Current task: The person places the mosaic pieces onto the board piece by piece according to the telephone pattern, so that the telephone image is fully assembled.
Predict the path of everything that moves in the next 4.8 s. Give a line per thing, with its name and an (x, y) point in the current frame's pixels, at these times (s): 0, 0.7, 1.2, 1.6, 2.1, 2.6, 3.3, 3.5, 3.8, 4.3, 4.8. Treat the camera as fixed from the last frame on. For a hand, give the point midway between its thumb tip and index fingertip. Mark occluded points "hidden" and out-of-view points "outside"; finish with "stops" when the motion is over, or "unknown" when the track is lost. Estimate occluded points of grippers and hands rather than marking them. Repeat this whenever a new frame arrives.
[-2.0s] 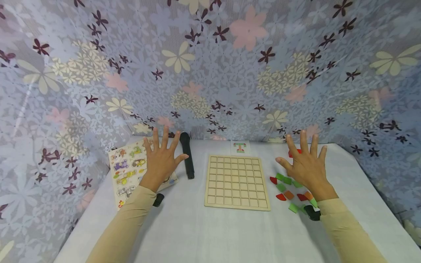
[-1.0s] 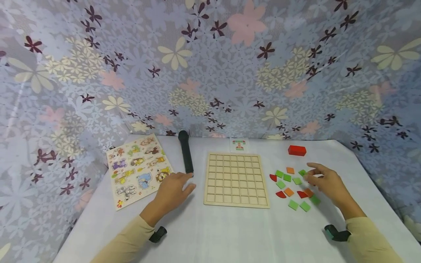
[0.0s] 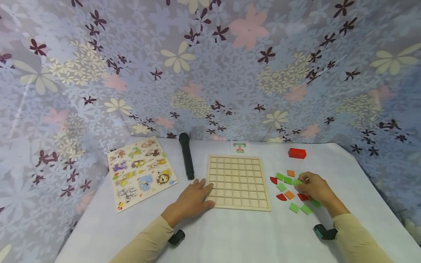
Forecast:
green square tile: (297, 183) (274, 161) (236, 160) (221, 169) stops
red quarter-circle tile: hidden (313, 185) (313, 185) (313, 185) (313, 185) (313, 185) (313, 185) (313, 185) (313, 184) (314, 183) (315, 170)
right hand: (302, 182) (276, 160) (241, 159) (226, 168) (225, 172) (244, 160) (323, 174) (321, 180) (317, 183) (319, 183) (315, 164)

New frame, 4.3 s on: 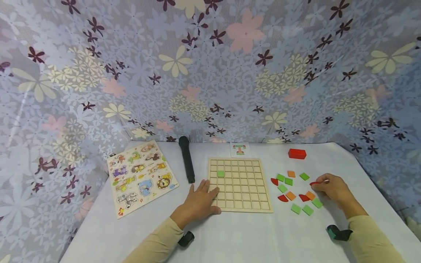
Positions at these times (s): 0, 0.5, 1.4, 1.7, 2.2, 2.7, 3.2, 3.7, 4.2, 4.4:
red quarter-circle tile: (314, 183) (315, 170) (261, 150) (237, 156) (222, 165) stops
right hand: (319, 183) (315, 164) (266, 149) (242, 156) (226, 166) (226, 166) (227, 164) (228, 166) (269, 150) (292, 151)

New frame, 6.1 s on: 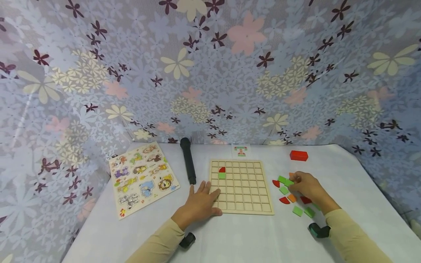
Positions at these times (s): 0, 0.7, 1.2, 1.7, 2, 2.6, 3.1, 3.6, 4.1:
green square tile: (289, 183) (274, 160) (239, 160) (229, 168) stops
right hand: (293, 183) (277, 159) (246, 160) (234, 168) (234, 168) (239, 165) (296, 155) (314, 170) (310, 178)

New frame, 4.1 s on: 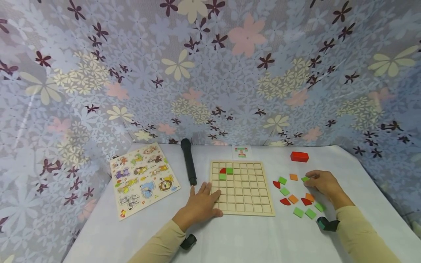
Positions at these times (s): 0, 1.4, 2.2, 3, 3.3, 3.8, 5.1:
green square tile: (305, 179) (257, 156) (237, 168) stops
right hand: (311, 179) (262, 155) (242, 167) (242, 170) (256, 156) (296, 164) (287, 178)

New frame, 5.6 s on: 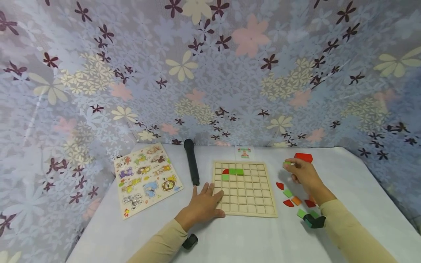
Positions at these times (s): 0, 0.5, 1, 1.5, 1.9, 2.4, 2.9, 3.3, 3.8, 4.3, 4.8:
green square tile: (287, 164) (275, 158) (256, 162) (249, 169) stops
right hand: (287, 162) (279, 157) (262, 161) (254, 168) (252, 170) (263, 161) (319, 174) (328, 192) (318, 190) (284, 181) (281, 184)

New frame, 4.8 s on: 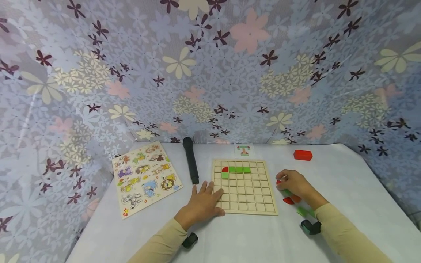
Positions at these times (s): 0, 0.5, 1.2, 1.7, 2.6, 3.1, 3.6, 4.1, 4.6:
red quarter-circle tile: (280, 181) (284, 164) (274, 160) (257, 165) (254, 170) stops
right hand: (281, 182) (283, 165) (276, 159) (259, 165) (262, 166) (294, 162) (309, 174) (292, 184) (290, 189)

